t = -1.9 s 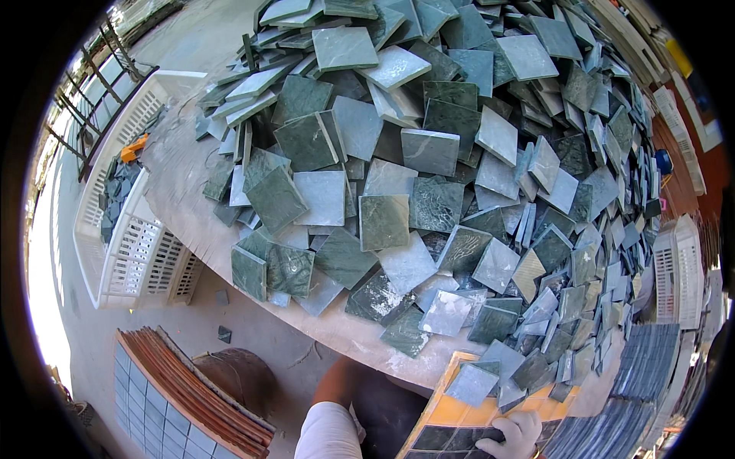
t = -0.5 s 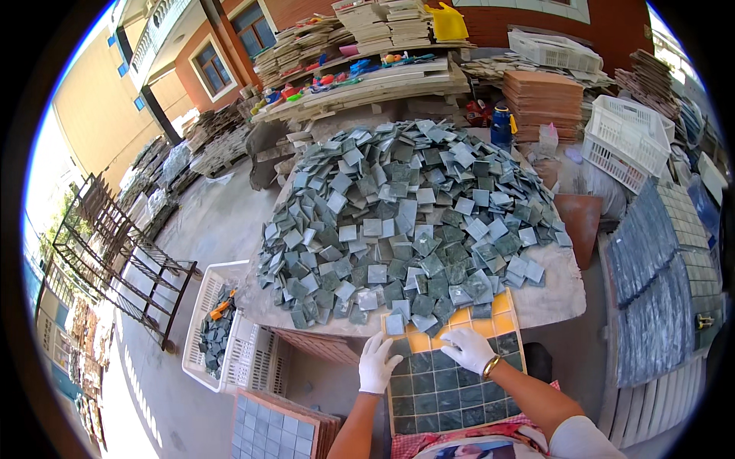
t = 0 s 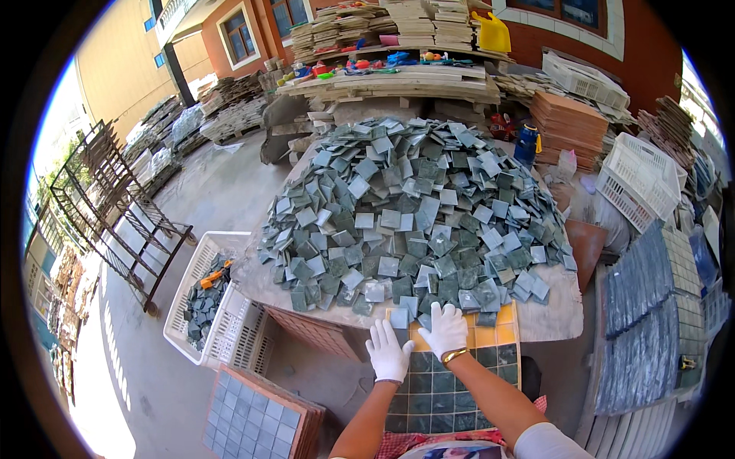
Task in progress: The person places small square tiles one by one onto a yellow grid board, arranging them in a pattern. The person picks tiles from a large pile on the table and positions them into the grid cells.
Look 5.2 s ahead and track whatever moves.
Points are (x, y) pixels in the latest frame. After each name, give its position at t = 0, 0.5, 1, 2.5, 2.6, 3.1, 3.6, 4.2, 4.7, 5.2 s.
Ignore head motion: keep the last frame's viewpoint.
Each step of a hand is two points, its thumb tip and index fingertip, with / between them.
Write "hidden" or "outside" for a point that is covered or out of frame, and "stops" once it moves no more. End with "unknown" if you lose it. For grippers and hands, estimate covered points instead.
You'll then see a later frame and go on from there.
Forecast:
dark green square tile: (426, 320) (426, 331) (420, 338) (447, 342) (442, 344) (450, 341) (459, 338) stops
dark green square tile: hidden hidden hidden hidden hidden (451, 319) (468, 343) (485, 336) (485, 336) hidden
left hand: (410, 344)/(383, 321) (406, 350)/(388, 328) (411, 364)/(394, 340) (430, 372)/(419, 344) unknown
right hand: (422, 330)/(437, 310) (422, 341)/(422, 330) (415, 352)/(417, 336) (447, 342)/(447, 332) (444, 352)/(444, 339) (433, 329)/(440, 317) (467, 355)/(462, 335) (487, 324)/(492, 316) (474, 327)/(494, 296) (483, 321)/(492, 300)

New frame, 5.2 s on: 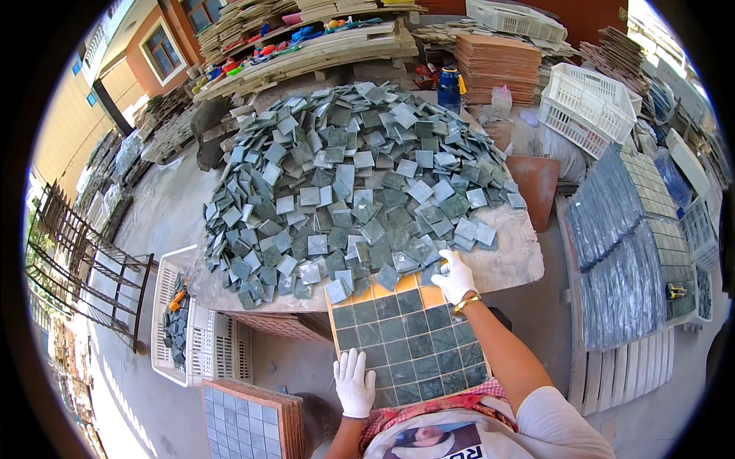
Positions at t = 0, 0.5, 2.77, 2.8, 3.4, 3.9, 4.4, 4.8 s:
dark grey-green square tile: (432, 274) (435, 282) (434, 297) stops
left hand: (371, 372)/(362, 354) (372, 372)/(363, 355) (438, 325)/(434, 298) (438, 325)/(434, 299) (453, 325)/(448, 301) (432, 330)/(429, 308) (420, 303)/(423, 278) (387, 237)/(381, 210)
right hand: (434, 279)/(440, 255) (432, 296)/(439, 271) (448, 306)/(441, 287) (449, 305)/(442, 285) (452, 306)/(445, 286) (456, 302)/(453, 273) (438, 295)/(432, 278) (446, 225)/(441, 202)

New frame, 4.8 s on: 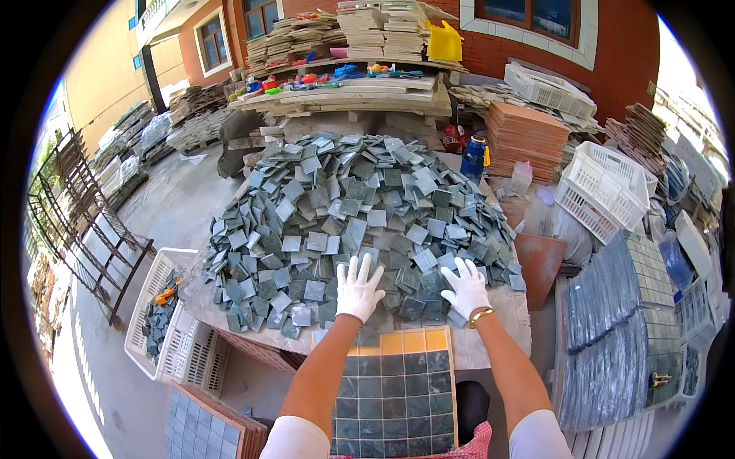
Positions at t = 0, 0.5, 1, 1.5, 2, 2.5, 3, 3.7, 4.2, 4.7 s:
green square stone tile: hidden (434, 309) (452, 316) (438, 341) stops
dark green square tile: hidden (410, 312) (413, 316) (417, 340) stops
dark green square tile: hidden hidden hidden hidden hidden (370, 337) (398, 337) (378, 318) (381, 351) (373, 339)
left hand: (384, 296)/(384, 270) (409, 326)/(414, 310) (411, 316)/(411, 310) (413, 341)/(415, 331) (426, 382)/(424, 363) (357, 368)/(355, 356) (367, 351)/(354, 332) (342, 355)/(332, 341) (357, 337)/(342, 309) (343, 331)/(328, 312)
right hand: (444, 296)/(444, 273) (440, 311)/(446, 305) (458, 312)/(458, 308) (438, 344)/(443, 329) (423, 340)/(422, 333) (379, 339)/(379, 321) (407, 343)/(410, 327) (390, 325)/(384, 303) (386, 361)/(385, 338) (380, 351)/(381, 338)

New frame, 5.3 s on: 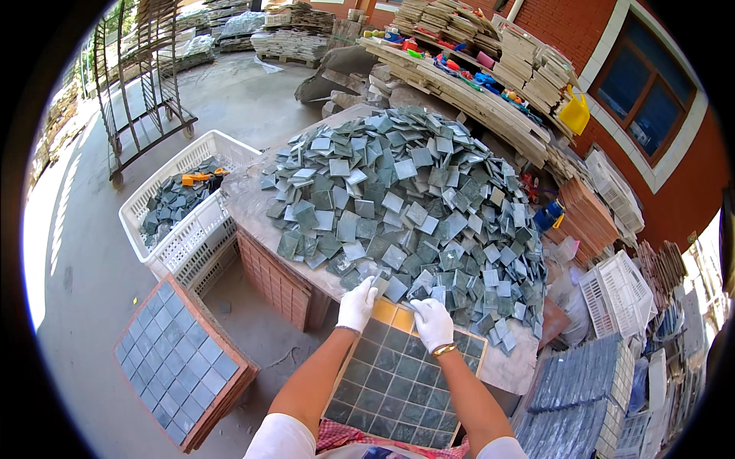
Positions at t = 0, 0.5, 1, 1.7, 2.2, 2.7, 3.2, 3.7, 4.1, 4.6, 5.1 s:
light blue-grey square tile: (378, 286) (370, 311) (392, 371) (393, 371) (393, 371) (389, 375) (387, 373) (385, 374) (385, 375) (383, 382) (383, 382)
dark green square tile: hidden hidden (417, 294) (383, 311) stops
left hand: (374, 289)/(372, 278) (362, 303)/(366, 300) (386, 368)/(390, 359) (387, 370)/(392, 361) (386, 370)/(391, 360) (380, 369)/(384, 362) (378, 366)/(382, 360) (374, 366)/(380, 361) (374, 367)/(379, 361) (376, 371)/(380, 368) (377, 373)/(379, 366)
right hand: (412, 317)/(412, 305) (406, 332)/(406, 318) (417, 304)/(417, 288) (386, 313)/(389, 307) (380, 316)/(383, 297) (408, 337)/(415, 315) (410, 334)/(414, 315) (424, 321)/(420, 309) (389, 339)/(405, 319) (441, 355)/(465, 335) (370, 343)/(386, 317)

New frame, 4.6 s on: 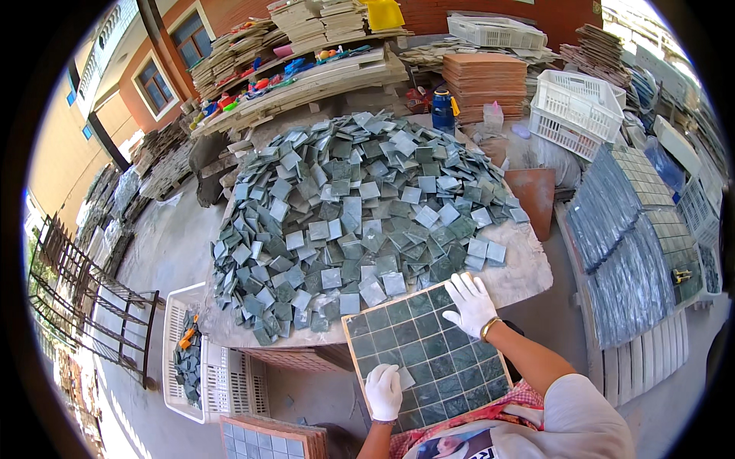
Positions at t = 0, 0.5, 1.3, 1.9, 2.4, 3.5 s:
left hand: (396, 373)/(397, 368) (399, 373)/(395, 367) (415, 389)/(397, 372) (421, 389)/(402, 372) (419, 389)/(401, 372) (408, 383)/(389, 369)
right hand: (444, 314)/(449, 281) (376, 353)/(372, 325) (421, 314)/(418, 305) (429, 297)/(428, 287) (409, 306)/(402, 299) (391, 309)/(388, 303)

